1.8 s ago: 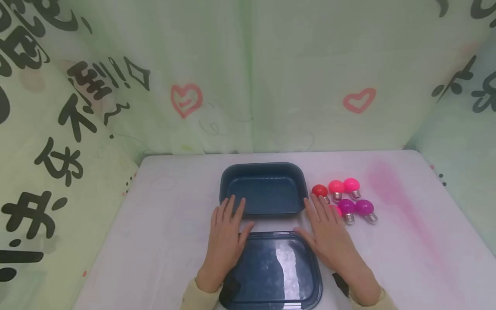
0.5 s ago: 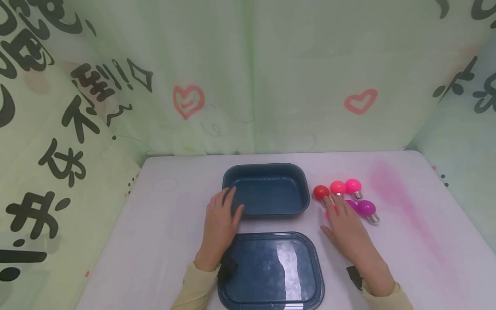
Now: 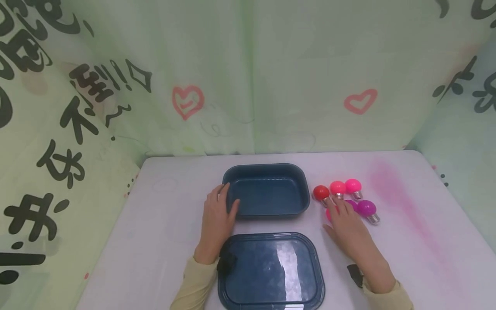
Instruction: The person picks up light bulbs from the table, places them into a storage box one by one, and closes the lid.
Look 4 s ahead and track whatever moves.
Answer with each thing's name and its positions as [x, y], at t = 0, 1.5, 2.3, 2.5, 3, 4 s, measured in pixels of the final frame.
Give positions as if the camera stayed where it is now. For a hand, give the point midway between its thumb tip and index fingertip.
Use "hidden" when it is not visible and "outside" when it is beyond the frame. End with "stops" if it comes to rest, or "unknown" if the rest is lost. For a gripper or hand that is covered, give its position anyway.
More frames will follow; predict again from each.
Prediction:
pink light bulb: [329, 215] [329, 215] [328, 212] [327, 213] [321, 207] [297, 191]
left hand: [240, 191] [230, 188] stops
right hand: [330, 214] [332, 215] [332, 215] [331, 215] [326, 209] [303, 192]

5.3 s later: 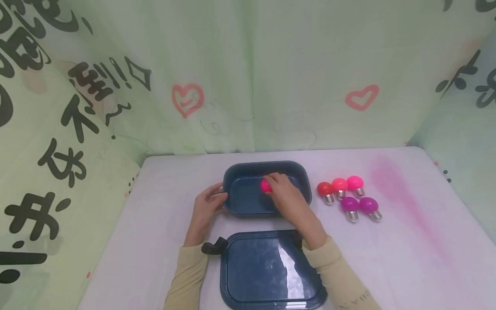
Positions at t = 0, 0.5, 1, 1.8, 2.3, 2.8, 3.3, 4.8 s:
pink light bulb: [266, 186] [255, 191] [250, 193] [244, 197] [249, 199] stops
right hand: [272, 186] [262, 190] [256, 191] [254, 190] [258, 189] [271, 187] [289, 184] [320, 188]

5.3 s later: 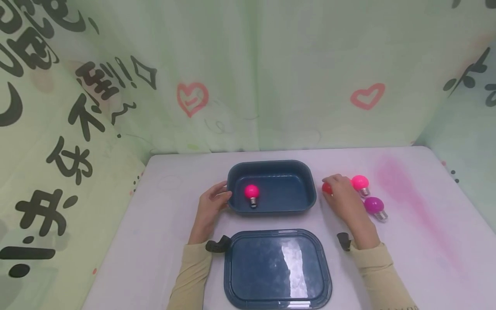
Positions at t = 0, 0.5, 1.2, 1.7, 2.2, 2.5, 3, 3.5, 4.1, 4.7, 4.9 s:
red light bulb: [327, 188] [327, 187] [327, 184] [323, 178] [316, 175] [310, 176] [299, 181] [293, 185] stops
right hand: [328, 188] [329, 189] [328, 186] [325, 180] [318, 177] [313, 177] [302, 182] [297, 185] stops

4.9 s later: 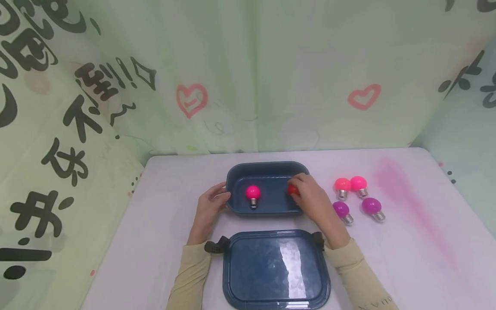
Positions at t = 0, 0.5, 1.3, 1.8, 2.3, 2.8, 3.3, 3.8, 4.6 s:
purple light bulb: [342, 211] [342, 211] [342, 211] [342, 211] [335, 214] [335, 212] [330, 202] [321, 196] [306, 186]
right hand: [297, 189] [307, 189] [323, 197] [333, 205] [336, 209] [336, 209] [330, 201] [320, 192] [305, 184]

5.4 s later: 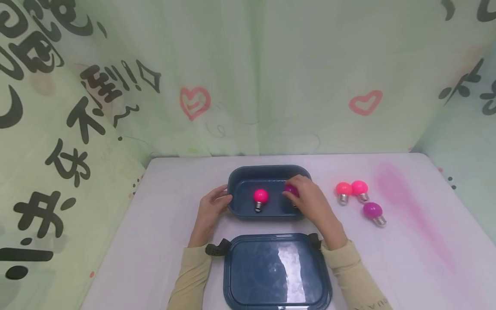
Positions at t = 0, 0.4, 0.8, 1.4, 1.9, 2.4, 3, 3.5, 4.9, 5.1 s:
purple light bulb: [291, 190] [287, 192] [283, 193] [283, 193] [266, 216] stops
right hand: [291, 189] [287, 191] [286, 193] [286, 192] [297, 189] [312, 190] [324, 190] [337, 191] [343, 196] [343, 196]

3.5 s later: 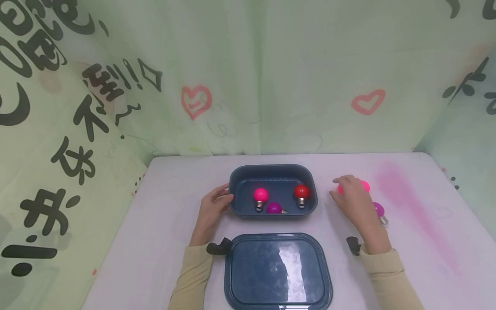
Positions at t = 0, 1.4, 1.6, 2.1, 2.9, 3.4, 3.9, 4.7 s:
coral pink light bulb: [341, 189] [342, 193] [343, 193] [343, 194] [333, 188] [323, 183] [309, 183] [292, 189]
right hand: [338, 187] [343, 192] [344, 192] [345, 193] [333, 188] [324, 184] [310, 184] [294, 190]

